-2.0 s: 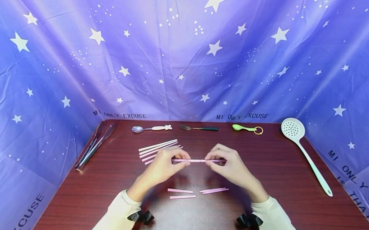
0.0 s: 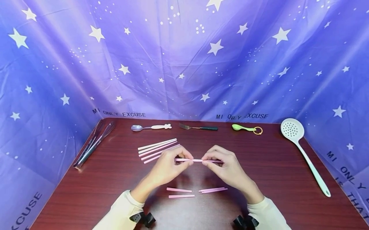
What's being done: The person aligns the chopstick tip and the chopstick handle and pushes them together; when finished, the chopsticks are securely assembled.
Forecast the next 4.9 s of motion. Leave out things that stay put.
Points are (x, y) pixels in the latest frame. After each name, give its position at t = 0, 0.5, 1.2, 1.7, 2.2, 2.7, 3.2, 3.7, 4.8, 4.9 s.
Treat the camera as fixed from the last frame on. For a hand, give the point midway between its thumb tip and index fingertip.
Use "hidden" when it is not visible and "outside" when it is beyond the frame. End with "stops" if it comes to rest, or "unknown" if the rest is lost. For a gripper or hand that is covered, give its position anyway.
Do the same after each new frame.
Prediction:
pink two-piece chopstick: (198, 160) (196, 160) (184, 164) (172, 160) (165, 159) (165, 154) stops
left hand: (195, 163) (182, 162) (167, 164) (156, 164) (151, 164) (151, 163) (151, 163) (166, 170) (181, 191) (181, 191)
right hand: (205, 163) (206, 163) (207, 168) (212, 175) (213, 184) (212, 189) (212, 191) stops

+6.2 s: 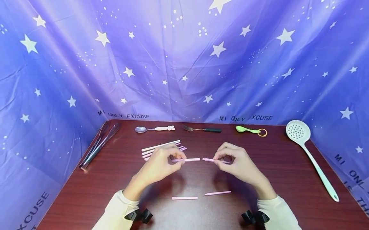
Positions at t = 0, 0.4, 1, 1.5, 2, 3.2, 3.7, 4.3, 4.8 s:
left hand: (187, 162) (188, 164) (188, 165) (189, 165) (191, 164) (194, 165) (195, 165) stops
right hand: (217, 163) (217, 164) (216, 165) (213, 164) (212, 163) (208, 165) stops

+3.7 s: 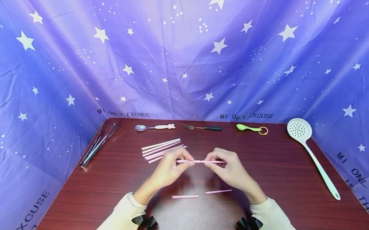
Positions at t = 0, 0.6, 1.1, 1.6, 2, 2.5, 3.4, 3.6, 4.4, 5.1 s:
pink chopstick handle: (189, 162) (189, 163) (190, 162) (188, 162) (189, 163) (189, 164) (190, 164) (188, 164) (165, 168) (162, 160)
pink chopstick tip: (213, 162) (212, 163) (212, 162) (212, 162) (212, 163) (212, 163) (214, 163) (212, 163) (188, 163) (179, 153)
left hand: (196, 164) (197, 164) (198, 165) (196, 165) (197, 165) (196, 167) (198, 167) (195, 167) (165, 170) (159, 163)
right hand: (208, 165) (206, 165) (206, 166) (207, 166) (208, 166) (207, 167) (209, 166) (209, 165) (216, 170) (220, 177)

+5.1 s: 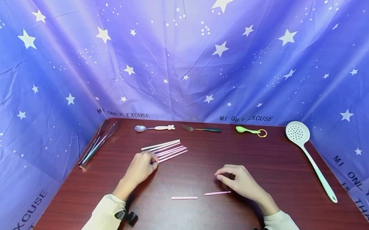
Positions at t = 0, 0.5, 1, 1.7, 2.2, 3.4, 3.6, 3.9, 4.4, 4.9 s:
pink chopstick handle: (184, 198) (184, 198) (184, 198) (186, 195) (184, 186) (188, 159) (188, 160) (189, 161) stops
pink chopstick tip: (217, 193) (217, 193) (217, 193) (216, 192) (217, 184) (216, 163) stops
left hand: (159, 164) (172, 170) (193, 193) (193, 200) (191, 188) (194, 162) (194, 163) (195, 164) stops
right hand: (219, 178) (218, 181) (217, 191) (213, 196) (214, 187) (214, 165) (214, 164) (213, 165) (211, 166) (210, 166)

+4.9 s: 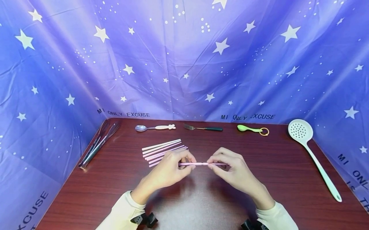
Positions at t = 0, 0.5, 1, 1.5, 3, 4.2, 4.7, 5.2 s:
pink chopstick handle: (191, 164) (190, 163) (191, 164) (191, 165) (192, 168) (166, 167) (165, 166) (161, 166)
pink chopstick tip: (216, 164) (215, 164) (215, 166) (215, 165) (216, 171) (188, 162) (185, 159) (180, 157)
left hand: (198, 166) (198, 166) (199, 168) (200, 168) (202, 172) (167, 169) (166, 168) (157, 170)
right hand: (211, 166) (210, 166) (210, 168) (210, 168) (209, 174) (212, 166) (196, 159) (191, 154)

